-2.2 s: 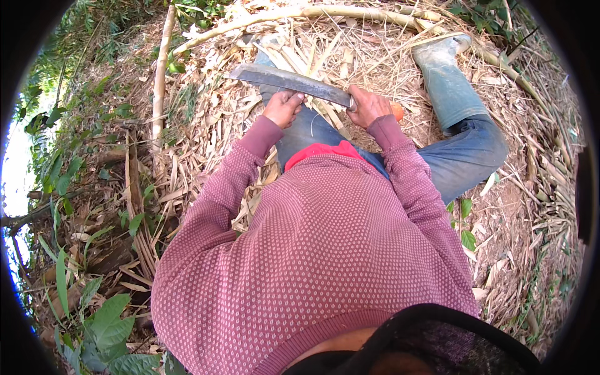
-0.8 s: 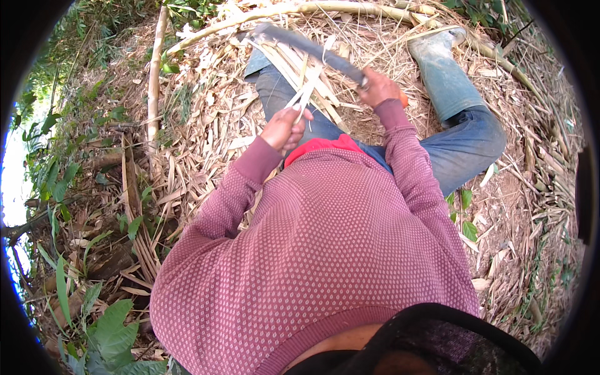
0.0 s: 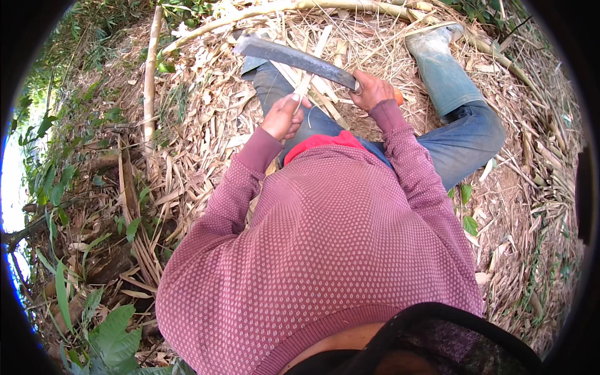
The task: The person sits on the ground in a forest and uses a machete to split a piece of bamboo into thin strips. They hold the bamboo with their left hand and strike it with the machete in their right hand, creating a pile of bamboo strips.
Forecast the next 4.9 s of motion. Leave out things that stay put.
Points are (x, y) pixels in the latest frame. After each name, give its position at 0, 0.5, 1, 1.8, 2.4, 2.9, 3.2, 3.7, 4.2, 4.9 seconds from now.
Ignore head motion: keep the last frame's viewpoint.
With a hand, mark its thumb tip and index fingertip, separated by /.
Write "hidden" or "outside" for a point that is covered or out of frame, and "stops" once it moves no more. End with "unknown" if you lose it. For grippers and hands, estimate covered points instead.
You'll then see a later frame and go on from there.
machete with orange handle: (317, 67) (315, 55) (309, 79) (307, 78) (391, 46) (313, 78) (375, 61) (373, 61) (377, 49) (357, 53)
thin pale bamboo strip: (307, 77) (296, 82) (300, 85) (297, 100) (282, 114) (294, 86) (277, 78) hidden hidden hidden
thin pale bamboo strip: (302, 86) (302, 86) (302, 86) (302, 86) (302, 86) (302, 86) (302, 86) (311, 84) (292, 71) (327, 67)
left hand: (297, 97)/(308, 107) (295, 93)/(305, 100) (301, 96)/(305, 105) (298, 95)/(303, 84) (280, 110)/(296, 99) (285, 110)/(290, 102) (276, 102)/(271, 90) (295, 108)/(287, 103) (291, 64)/(294, 67) (303, 67)/(307, 66)
right hand: (351, 90)/(358, 81) (353, 89)/(359, 81) (348, 95)/(351, 85) (341, 100)/(347, 89) (386, 72)/(392, 69) (346, 96)/(352, 88) (375, 83)/(380, 84) (370, 85)/(375, 89) (361, 79)/(366, 80) (340, 87)/(345, 80)

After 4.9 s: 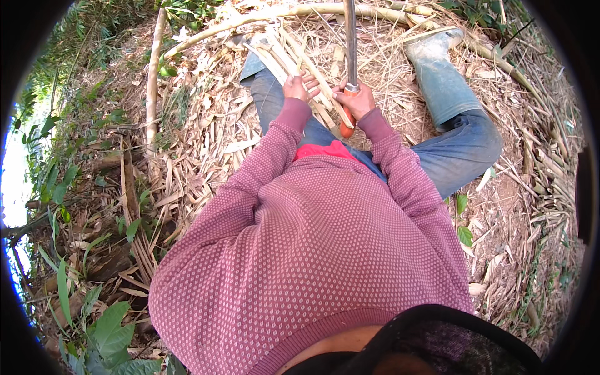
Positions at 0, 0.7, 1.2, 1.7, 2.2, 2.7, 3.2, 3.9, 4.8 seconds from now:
machete with orange handle: (352, 61) (336, 65) (403, 49) (312, 74) (367, 48) (311, 91) (323, 66) (320, 73) (394, 45)
thin pale bamboo strip: (318, 77) (326, 103) (302, 49) (327, 54) (317, 80) (295, 76) (262, 105) (294, 70) (273, 85)
left hand: (298, 74)/(303, 73) (272, 89)/(280, 74) (267, 87)/(266, 88) (308, 79)/(312, 87) (290, 108)/(293, 118) (298, 107)/(305, 114) (276, 130)/(282, 139) (286, 104)/(293, 106) (266, 136)/(268, 141)
right hand: (334, 95)/(339, 88) (341, 108)/(342, 99) (380, 77)/(390, 77) (347, 99)/(348, 88) (379, 86)/(385, 79) (353, 116)/(357, 108) (360, 97)/(363, 87) (351, 98)/(359, 91) (385, 76)/(394, 76)

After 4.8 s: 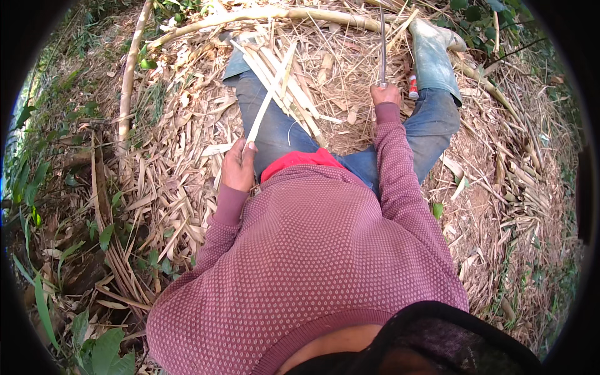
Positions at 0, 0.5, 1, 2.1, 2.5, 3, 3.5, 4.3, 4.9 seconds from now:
machete with orange handle: (382, 58) (294, 92) (357, 63) (318, 67) (335, 74) (300, 76) (292, 92) (293, 86) (287, 90)
thin pale bamboo strip: (272, 92) (288, 75) (284, 96) (291, 74) (287, 104) (296, 66) (302, 72) (284, 87) (268, 95)
left hand: (253, 143)/(253, 148) (267, 110)/(271, 120) (248, 143)/(254, 157) (267, 47)/(263, 34) (248, 98)/(245, 92) (272, 98)/(276, 105) (283, 106)/(284, 114) (266, 120)/(264, 124) (250, 128)/(245, 129)
right hand: (370, 88)/(378, 88) (326, 113)/(331, 104) (354, 91)/(362, 88) (320, 113)/(322, 106) (330, 112)/(332, 107) (329, 107)/(336, 101) (326, 112)/(331, 103) (321, 111)/(327, 103) (321, 109)/(325, 102)

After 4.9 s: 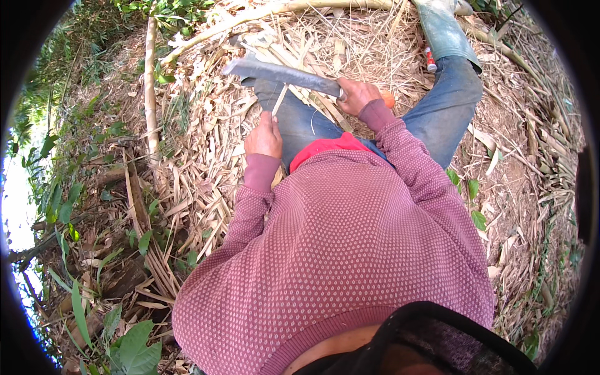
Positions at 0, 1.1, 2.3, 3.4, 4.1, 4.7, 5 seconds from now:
machete with orange handle: (306, 80) (340, 55) (364, 47) (304, 85) (336, 46) (337, 46) (353, 49)
thin pale bamboo strip: (286, 86) (301, 99) (310, 80) (316, 62) (301, 85) (303, 82) (266, 71)
left hand: (273, 121)/(269, 123) (279, 143)/(283, 152) (275, 78)/(269, 80) (301, 94)/(302, 104) (289, 122)/(292, 125) (283, 118)/(281, 112) (282, 82)/(281, 77)
right hand: (343, 94)/(346, 87) (363, 82)/(369, 76) (350, 80)/(356, 73) (344, 100)/(342, 89) (363, 81)/(364, 76) (361, 82)/(364, 75) (342, 82)/(347, 80)

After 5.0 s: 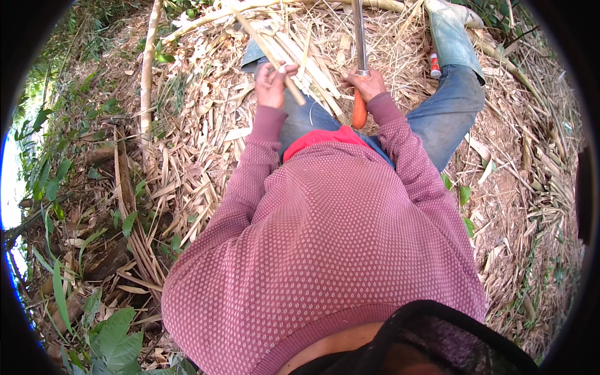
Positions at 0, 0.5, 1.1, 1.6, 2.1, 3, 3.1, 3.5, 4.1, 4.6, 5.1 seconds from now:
machete with orange handle: (360, 45) (361, 47) (365, 50) (309, 77) (309, 78) (329, 56) (349, 45) (299, 86) (340, 45) (358, 40) (333, 56)
thin pale bamboo strip: (270, 57) (285, 57) (311, 81) (310, 58) (309, 58) (297, 90) (298, 99) (303, 62) (317, 91) (329, 106) (317, 77)
left hand: (285, 69)/(285, 64) (316, 67)/(315, 65) (278, 87)/(275, 80) (291, 79)/(289, 83) (291, 82)/(287, 87) (283, 118)/(296, 120) (283, 121)/(297, 123) (283, 104)/(294, 106) (297, 117)/(305, 119) (316, 119)/(317, 113) (306, 92)/(300, 95)
right hand: (346, 77)/(350, 75) (344, 78)/(350, 75) (356, 77)/(359, 70) (341, 98)/(345, 90) (344, 98)/(345, 87) (356, 86)/(359, 82) (366, 82)/(370, 78) (339, 100)/(343, 92) (333, 82)/(345, 83) (349, 75)/(357, 72) (361, 90)/(366, 84)

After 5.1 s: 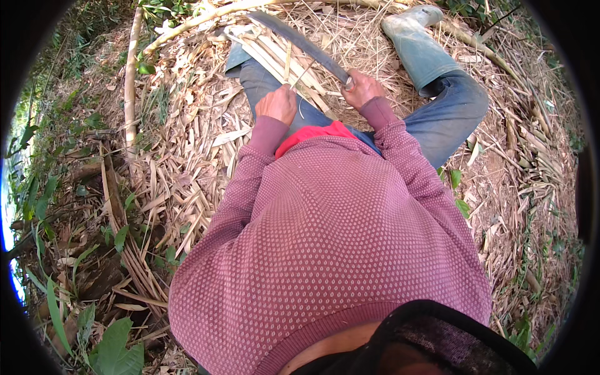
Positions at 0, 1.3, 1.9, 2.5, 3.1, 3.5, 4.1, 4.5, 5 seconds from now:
machete with orange handle: (317, 53) (350, 69) (350, 74) (354, 82) (361, 85) (363, 86) (351, 80) (346, 75) (343, 81)
thin pale bamboo strip: (301, 77) (291, 51) stops
left hand: (293, 90)/(287, 94) (276, 96)/(270, 85) (271, 96)/(265, 86) (277, 93)/(273, 85) (276, 91)/(273, 84) (263, 94)/(260, 86) (259, 88)/(260, 82) stops
right hand: (346, 85)/(350, 79) (354, 93)/(360, 94) (348, 102)/(357, 101) (353, 105)/(362, 105) (358, 107)/(370, 106) (362, 107)/(374, 109) (355, 108)/(366, 106) (354, 102)/(365, 95) (344, 111)/(354, 109)

